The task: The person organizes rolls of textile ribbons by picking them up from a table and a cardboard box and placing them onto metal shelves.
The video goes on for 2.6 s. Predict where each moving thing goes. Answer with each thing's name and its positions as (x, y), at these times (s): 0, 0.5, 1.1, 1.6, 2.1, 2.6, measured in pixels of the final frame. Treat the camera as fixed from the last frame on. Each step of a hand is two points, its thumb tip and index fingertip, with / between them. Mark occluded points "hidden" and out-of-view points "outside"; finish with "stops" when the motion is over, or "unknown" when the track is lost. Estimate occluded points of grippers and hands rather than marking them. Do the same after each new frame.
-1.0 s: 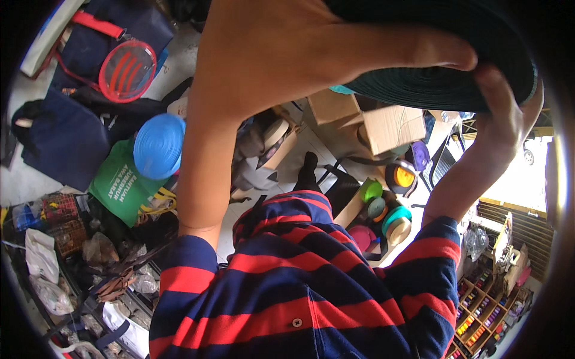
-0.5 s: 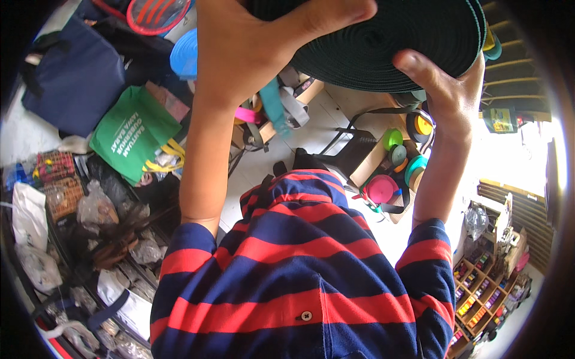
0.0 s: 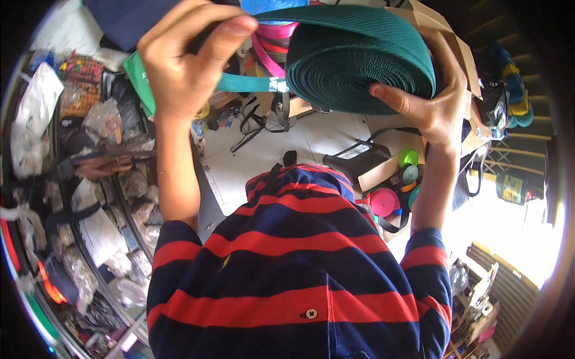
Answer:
dark green webbing roll: (358, 65) (373, 135) (221, 343) outside outside outside
left hand: (249, 15)/(236, 11) (256, 175)/(245, 126) (173, 353)/(157, 335) outside outside outside
right hand: (372, 93)/(394, 27) (409, 134)/(401, 89) outside/(177, 351) outside outside outside

